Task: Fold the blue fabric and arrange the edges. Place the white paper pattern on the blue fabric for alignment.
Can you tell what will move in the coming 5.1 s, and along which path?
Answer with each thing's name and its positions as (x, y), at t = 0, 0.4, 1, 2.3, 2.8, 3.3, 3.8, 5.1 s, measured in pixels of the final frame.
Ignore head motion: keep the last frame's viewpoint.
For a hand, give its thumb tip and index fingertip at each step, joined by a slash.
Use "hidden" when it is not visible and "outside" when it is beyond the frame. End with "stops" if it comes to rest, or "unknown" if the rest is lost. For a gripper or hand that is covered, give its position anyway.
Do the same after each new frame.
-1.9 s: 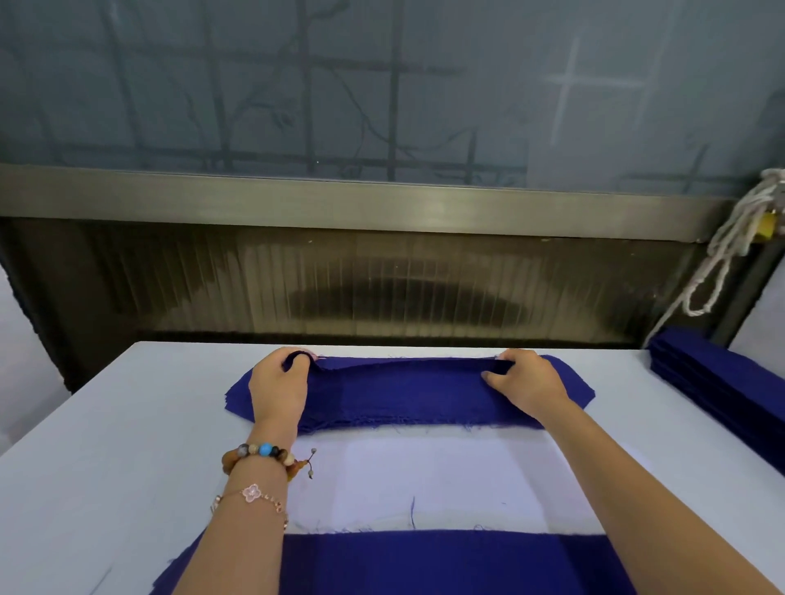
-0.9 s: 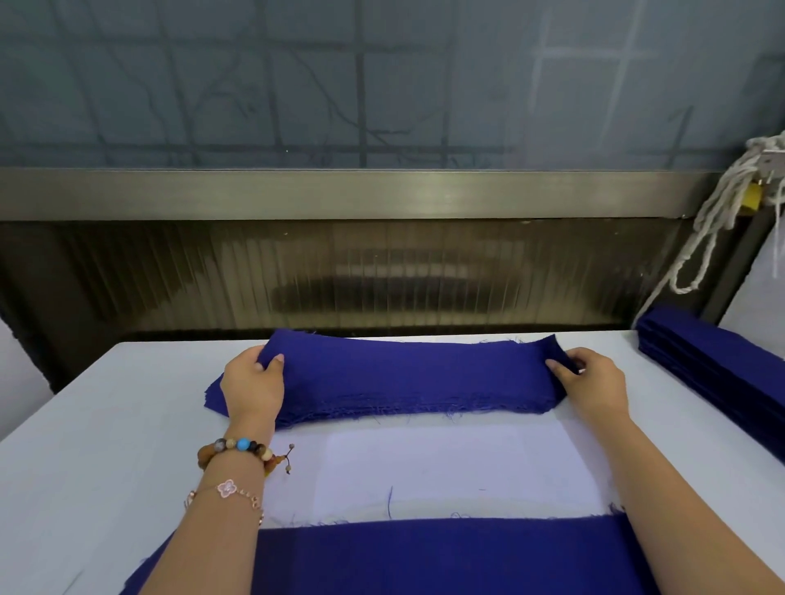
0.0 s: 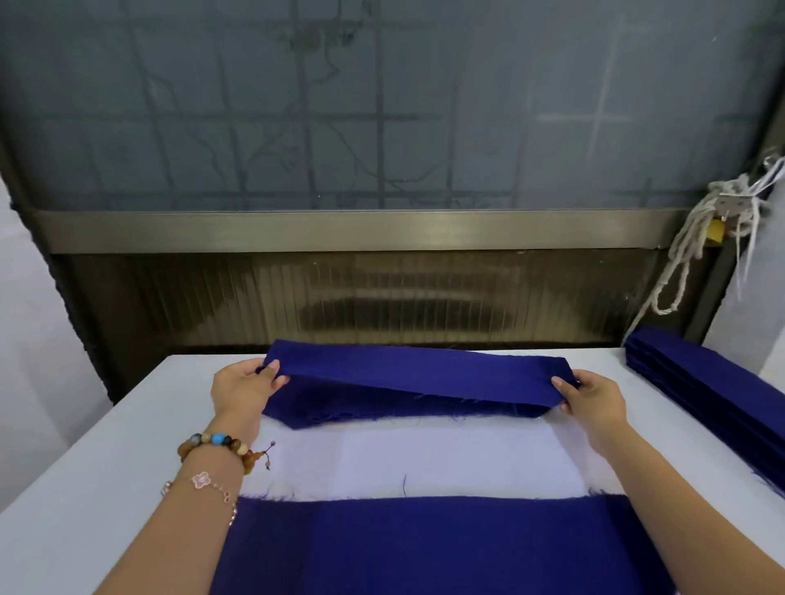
blue fabric piece: (417, 373) (424, 427) (426, 521) (425, 547) (426, 547) (429, 547) (428, 550) (429, 558)
left hand: (273, 366)/(265, 360) (245, 422)/(246, 422) (223, 513)/(235, 514) (225, 520)/(220, 504) (217, 525)/(217, 523) (205, 535)/(232, 518) (204, 526)/(235, 505) (364, 434)/(366, 435)
right hand: (554, 379)/(560, 379) (595, 426)/(594, 429) (636, 515)/(630, 520) (631, 517)/(651, 533) (643, 515)/(657, 534) (644, 524)/(652, 499) (648, 521)/(632, 515) (446, 435)/(446, 432)

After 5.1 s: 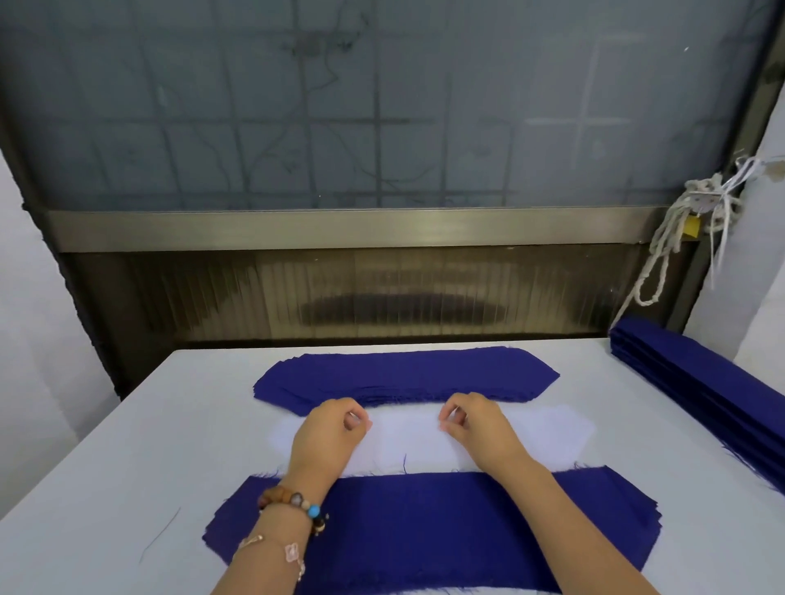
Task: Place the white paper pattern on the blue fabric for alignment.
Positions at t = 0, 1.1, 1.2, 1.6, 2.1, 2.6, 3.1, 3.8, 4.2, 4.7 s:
white paper pattern: (427, 436) (427, 436) (427, 436) (422, 438) (421, 436) (428, 434) (429, 434) (419, 423) (419, 404) (428, 428)
left hand: (366, 419)/(367, 420) (360, 416)/(355, 413) (357, 418)/(354, 408) (359, 419)/(353, 419) (340, 434)/(346, 432) (332, 435)/(341, 437) (321, 428)/(301, 432) (277, 410)/(277, 407) (274, 398)/(269, 394) (255, 419)/(250, 415)
right hand: (442, 419)/(442, 417) (436, 425)/(435, 405) (437, 426)/(436, 406) (437, 426)/(434, 400) (439, 423)/(429, 400) (492, 411)/(486, 401) (554, 409)/(566, 400) (563, 395)/(570, 386) (565, 392)/(567, 393) (597, 405)/(598, 405)

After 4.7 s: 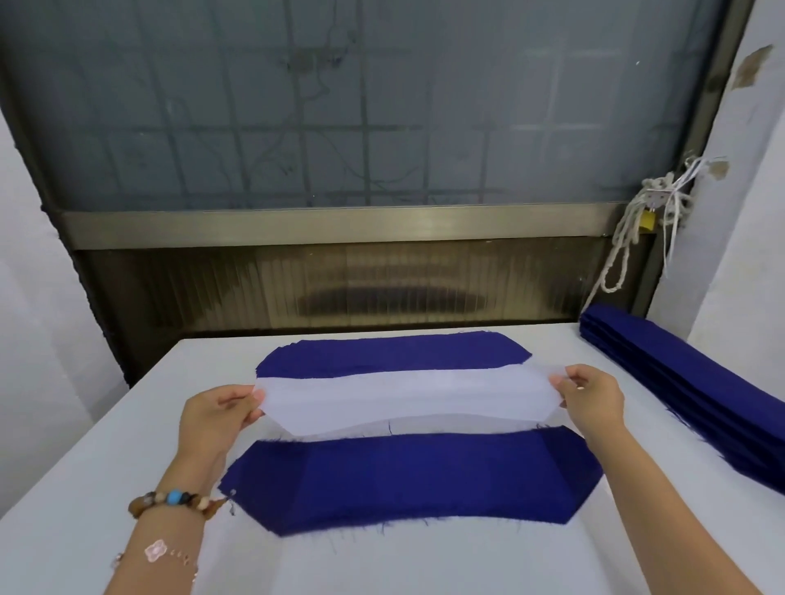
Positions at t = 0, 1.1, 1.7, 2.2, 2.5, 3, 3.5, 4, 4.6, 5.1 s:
white paper pattern: (411, 395) (412, 460) (414, 463) stops
left hand: (260, 389)/(256, 386) (251, 455)/(246, 448) (263, 464)/(268, 460) (261, 464)/(269, 455) (257, 467)/(267, 460) (256, 471)/(267, 461) (269, 468)/(269, 459) (249, 469)/(264, 460) (303, 378)/(315, 369) (384, 393)/(386, 384)
right hand: (556, 374)/(558, 374) (560, 424)/(567, 434) (550, 433)/(551, 430) (563, 438)/(573, 416) (574, 446)/(578, 423) (575, 445)/(566, 432) (547, 477)/(545, 459) (554, 473)/(552, 471) (492, 394)/(487, 388) (408, 396)/(407, 389)

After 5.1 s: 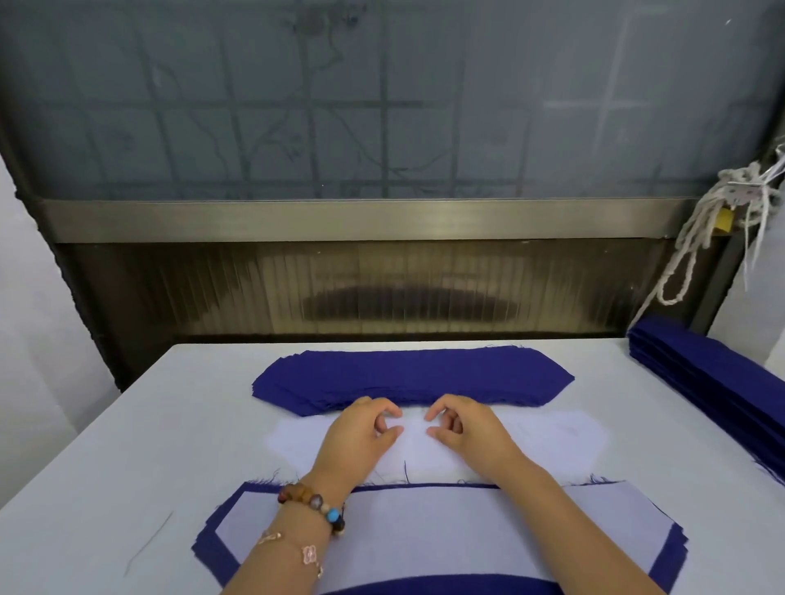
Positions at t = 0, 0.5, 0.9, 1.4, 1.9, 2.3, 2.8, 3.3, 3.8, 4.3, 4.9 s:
white paper pattern: (429, 442) (429, 442) (429, 442) (428, 443) (428, 442) (428, 441) (428, 433) (433, 433) (435, 431) (436, 420) (426, 450)
left hand: (400, 424)/(401, 412) (401, 418)/(396, 409) (400, 416)/(395, 412) (409, 411)/(401, 411) (413, 427)/(404, 405) (382, 424)/(358, 423) (348, 414)/(330, 419) (327, 426)/(310, 427) (319, 422)/(299, 425) (291, 401)/(289, 413) (241, 451)/(236, 454)
right hand: (428, 429)/(427, 420) (424, 426)/(426, 415) (425, 423)/(434, 423) (427, 423)/(428, 416) (428, 425)/(427, 410) (440, 427)/(446, 409) (476, 425)/(477, 406) (532, 426)/(531, 406) (580, 425)/(593, 399) (593, 408)/(607, 423) (613, 426)/(620, 437)

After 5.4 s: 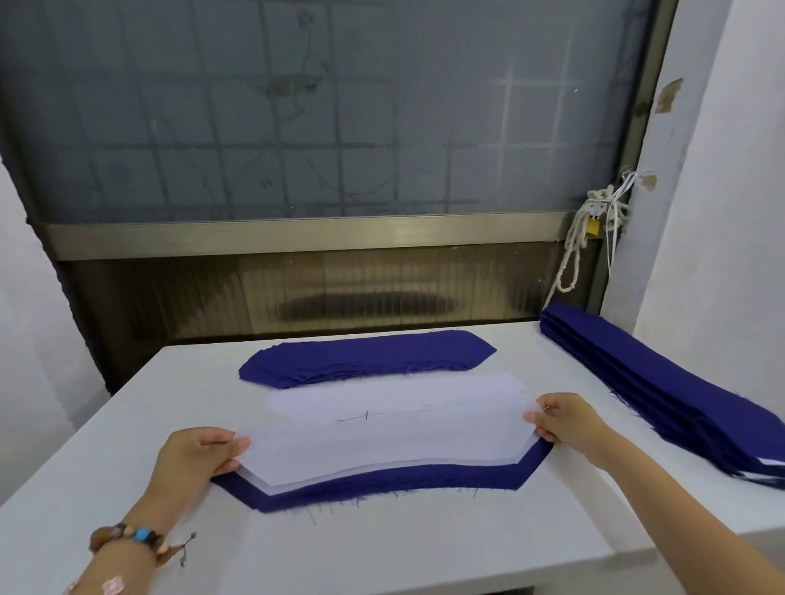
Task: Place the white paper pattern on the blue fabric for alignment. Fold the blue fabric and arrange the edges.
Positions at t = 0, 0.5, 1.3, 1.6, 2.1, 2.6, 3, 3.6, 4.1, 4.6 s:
white paper pattern: (384, 439) (384, 445) (385, 445) (385, 446) (387, 445) (387, 451) (374, 458) stops
left hand: (246, 442)/(241, 449) (249, 441)/(240, 425) (238, 445)/(244, 443) (234, 447)/(259, 433) (256, 442)/(271, 448) (286, 437)/(271, 443) (288, 370)/(291, 364) (316, 343)/(319, 347) (320, 349)/(321, 341) (292, 348)/(263, 346)
right hand: (528, 414)/(542, 425) (521, 413)/(535, 425) (523, 415)/(519, 401) (521, 418)/(504, 406) (505, 413)/(504, 420) (473, 410)/(495, 408) (423, 358)/(421, 354) (354, 343)/(353, 340) stops

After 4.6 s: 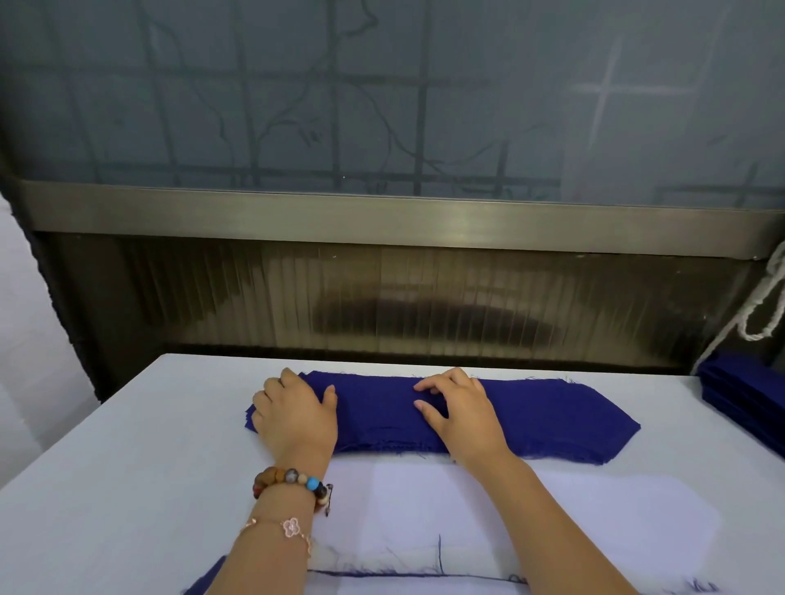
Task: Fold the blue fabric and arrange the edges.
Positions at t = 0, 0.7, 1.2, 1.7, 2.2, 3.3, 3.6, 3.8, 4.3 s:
blue fabric piece: (435, 415) (435, 415) (441, 412) (442, 413) (442, 413) (442, 412) (439, 406) (437, 406) (447, 404)
left hand: (326, 384)/(286, 374) (307, 384)/(292, 384) (293, 378)/(287, 384) (297, 361)/(294, 356) (296, 366)/(293, 372) (328, 373)/(308, 365) (309, 369)/(325, 368) (304, 381)/(320, 376) (302, 368)/(309, 361)
right hand: (416, 397)/(416, 379) (421, 398)/(417, 383) (424, 396)/(418, 383) (425, 397)/(418, 384) (426, 397)/(418, 383) (424, 398)/(416, 384) (430, 390)/(436, 350) (431, 389)/(429, 369) (452, 389)/(446, 373)

